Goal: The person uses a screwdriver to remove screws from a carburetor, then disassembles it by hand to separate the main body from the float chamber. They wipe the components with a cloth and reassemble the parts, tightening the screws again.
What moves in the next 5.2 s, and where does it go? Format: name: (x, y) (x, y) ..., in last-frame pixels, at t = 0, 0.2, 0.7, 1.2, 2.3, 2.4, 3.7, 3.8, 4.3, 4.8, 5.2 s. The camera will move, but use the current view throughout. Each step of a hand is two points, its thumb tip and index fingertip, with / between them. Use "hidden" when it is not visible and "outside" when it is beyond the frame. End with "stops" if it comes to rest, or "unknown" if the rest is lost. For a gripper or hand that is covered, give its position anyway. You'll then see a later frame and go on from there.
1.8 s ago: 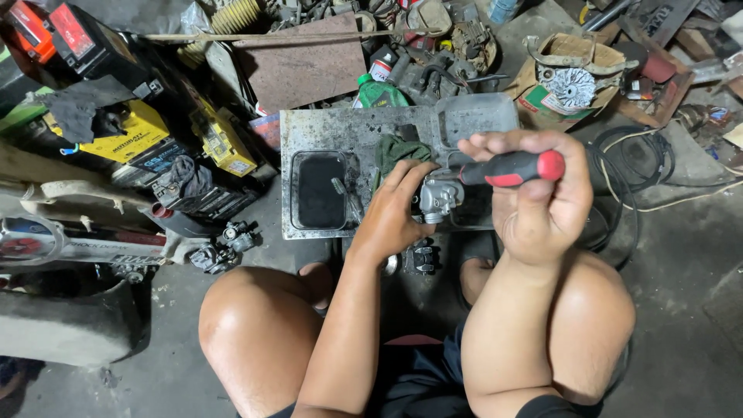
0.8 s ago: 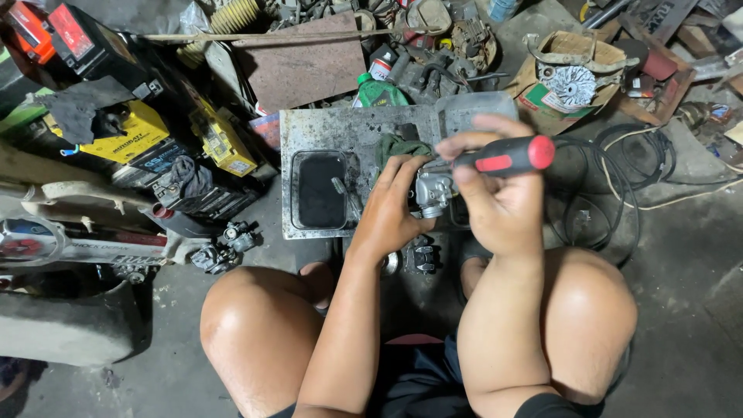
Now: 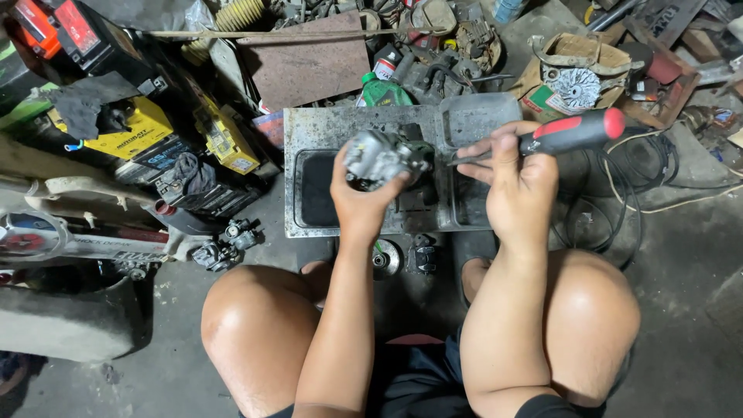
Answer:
silver carburetor with black cap: (384, 160) (361, 159) (343, 167) (342, 167) (350, 164) (351, 165) (385, 164) (386, 165) (396, 162) (426, 190) (404, 181)
red and black screwdriver: (546, 139) (540, 136) (444, 122) (410, 152) stops
left hand: (408, 176)/(357, 142) (367, 158)/(348, 151) (298, 169)/(334, 150) (297, 168)/(333, 148) (299, 156)/(348, 158) (301, 156)/(350, 157) (359, 146)/(375, 141) (354, 142)/(377, 137) (311, 156)/(363, 130) (440, 228)/(415, 151) (391, 182)/(395, 152)
right hand: (514, 133)/(496, 134) (515, 136)/(497, 136) (459, 160)/(458, 136) (421, 179)/(419, 156) (418, 163)/(421, 153) (412, 151)/(428, 154) (411, 195)/(415, 138) (415, 193)/(419, 138) (417, 200)/(447, 140) (427, 190)/(454, 152) (480, 149)/(476, 130)

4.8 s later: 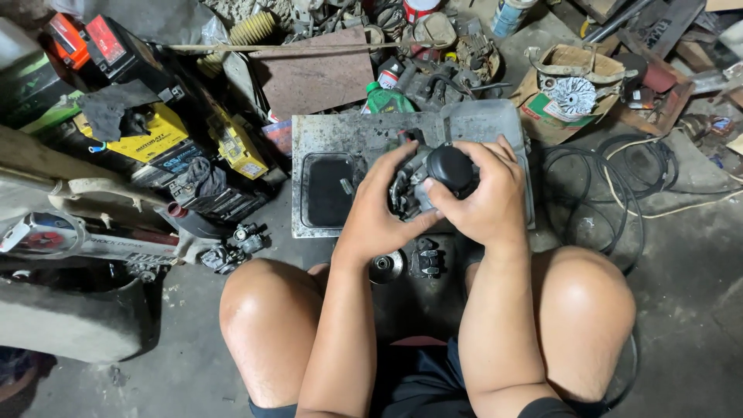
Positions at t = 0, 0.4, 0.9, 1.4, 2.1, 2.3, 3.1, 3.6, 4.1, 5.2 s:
silver carburetor with black cap: (427, 182) (407, 176) (392, 174) (396, 172) (397, 171) (394, 171) (387, 168) (387, 169) (384, 167) (389, 171)
left hand: (441, 218)/(416, 144) (394, 176)/(399, 149) (368, 160)/(380, 152) (378, 172)/(383, 153) (377, 169)/(378, 156) (370, 167)/(372, 153) (365, 169)/(369, 153) (368, 169)/(372, 153) (363, 169)/(368, 149) (367, 172)/(373, 154)
right hand: (429, 183)/(454, 147) (478, 142)/(474, 125) (404, 224)/(410, 189) (390, 230)/(401, 178) (395, 226)/(403, 182) (383, 233)/(396, 174) (384, 234)/(390, 178) (387, 233)/(394, 181) (382, 234)/(388, 176) (395, 227)/(393, 187)

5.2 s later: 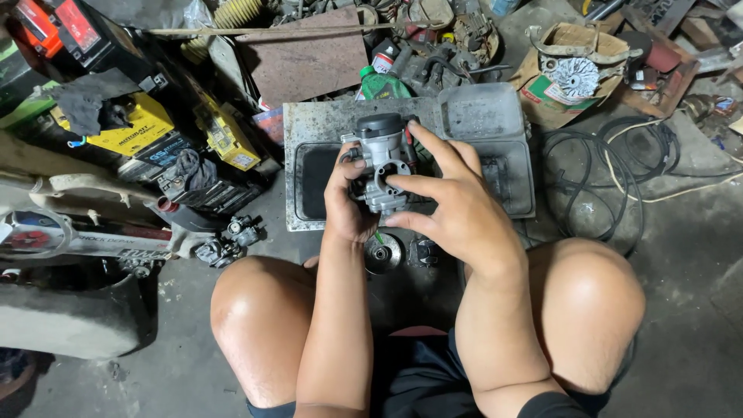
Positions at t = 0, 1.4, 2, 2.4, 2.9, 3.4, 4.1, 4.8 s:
silver carburetor with black cap: (383, 165) (391, 164) (389, 162) (390, 162) (393, 159) (408, 146) (405, 156) (402, 154)
left hand: (361, 166)/(366, 146) (368, 164)/(368, 146) (366, 164)/(371, 144) (369, 162)/(379, 144) (362, 151)/(374, 141) (351, 151)/(376, 122) (382, 144)/(382, 150) (386, 150)/(369, 156)
right hand: (391, 223)/(388, 182) (391, 221)/(396, 183) (389, 222)/(398, 175) (392, 210)/(417, 173) (403, 171)/(433, 140) (445, 138)/(434, 130) (438, 146)/(426, 134) (430, 144)/(422, 124)

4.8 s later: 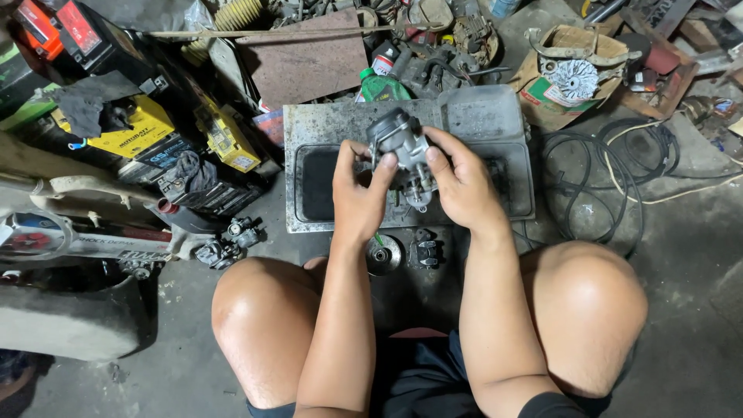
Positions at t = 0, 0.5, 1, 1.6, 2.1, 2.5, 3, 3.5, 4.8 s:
silver carburetor with black cap: (403, 157) (388, 165) (382, 167) (390, 174) (388, 171) (378, 170) stops
left hand: (387, 154)/(370, 159) (341, 140)/(385, 134) (343, 137)/(377, 135) (378, 164)/(393, 151) (373, 157)/(390, 149) (363, 151)/(379, 153) (369, 151)/(381, 149) stops
right hand: (430, 147)/(423, 127) (412, 150)/(399, 133) (429, 162)/(431, 143) (403, 192)/(412, 191) (410, 194)/(411, 177) (399, 189)/(399, 158) (408, 190)/(412, 180) (407, 185)/(405, 156) (404, 182)/(402, 153)

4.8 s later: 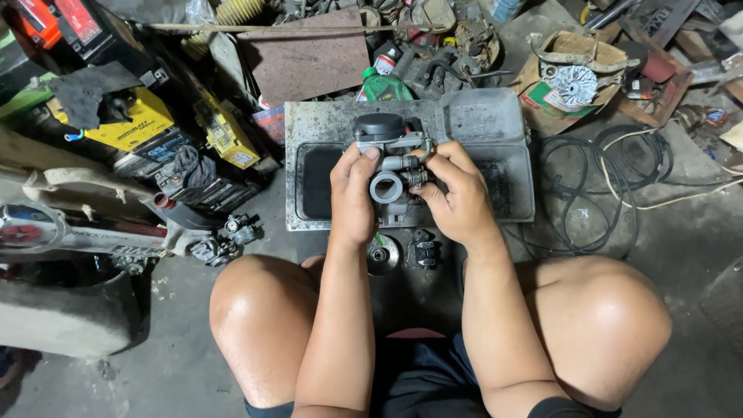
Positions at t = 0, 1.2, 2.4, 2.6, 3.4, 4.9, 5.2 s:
silver carburetor with black cap: (389, 168) (397, 170) (388, 168) (374, 170) (377, 171) (428, 152) (432, 154)
left hand: (380, 150)/(395, 147) (385, 152)/(396, 158) (368, 145)/(382, 155) (332, 145)/(394, 133) (333, 152)/(396, 142) (396, 143)/(393, 126) (392, 148)/(402, 120)
right hand: (411, 181)/(409, 152) (409, 190)/(417, 181) (427, 183)/(426, 174) (452, 150)/(456, 130) (475, 138)/(467, 164) (420, 195)/(453, 140) (431, 193)/(463, 131)

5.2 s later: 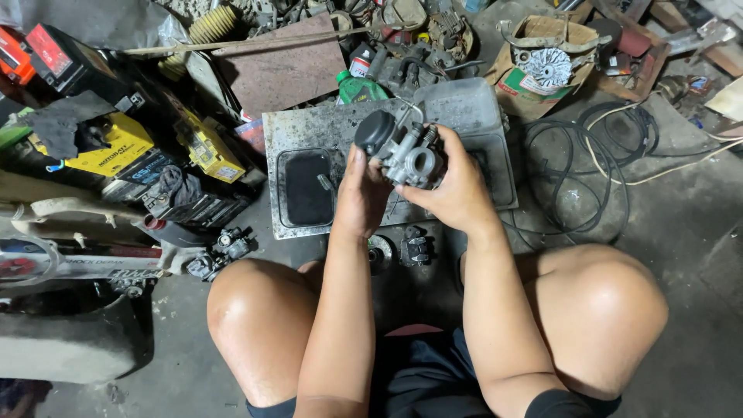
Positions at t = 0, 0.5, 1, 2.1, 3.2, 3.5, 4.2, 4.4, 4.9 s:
silver carburetor with black cap: (401, 150) (408, 155) (401, 145) (430, 125) (448, 110) stops
left hand: (360, 149)/(369, 120) (403, 169)/(389, 154) (388, 149)/(384, 155) (380, 145)/(364, 121) (384, 147)/(381, 145) (383, 148)/(381, 146) (380, 151)/(382, 150) (379, 151)/(382, 149) (349, 145)/(374, 130)
right hand: (402, 189)/(428, 125) (425, 186)/(425, 121) (423, 160)/(434, 129) (443, 128)/(450, 106) (456, 109)/(467, 97) (456, 107)/(469, 97) (400, 148)/(402, 152) (368, 195)/(372, 204) (319, 197)/(324, 144)

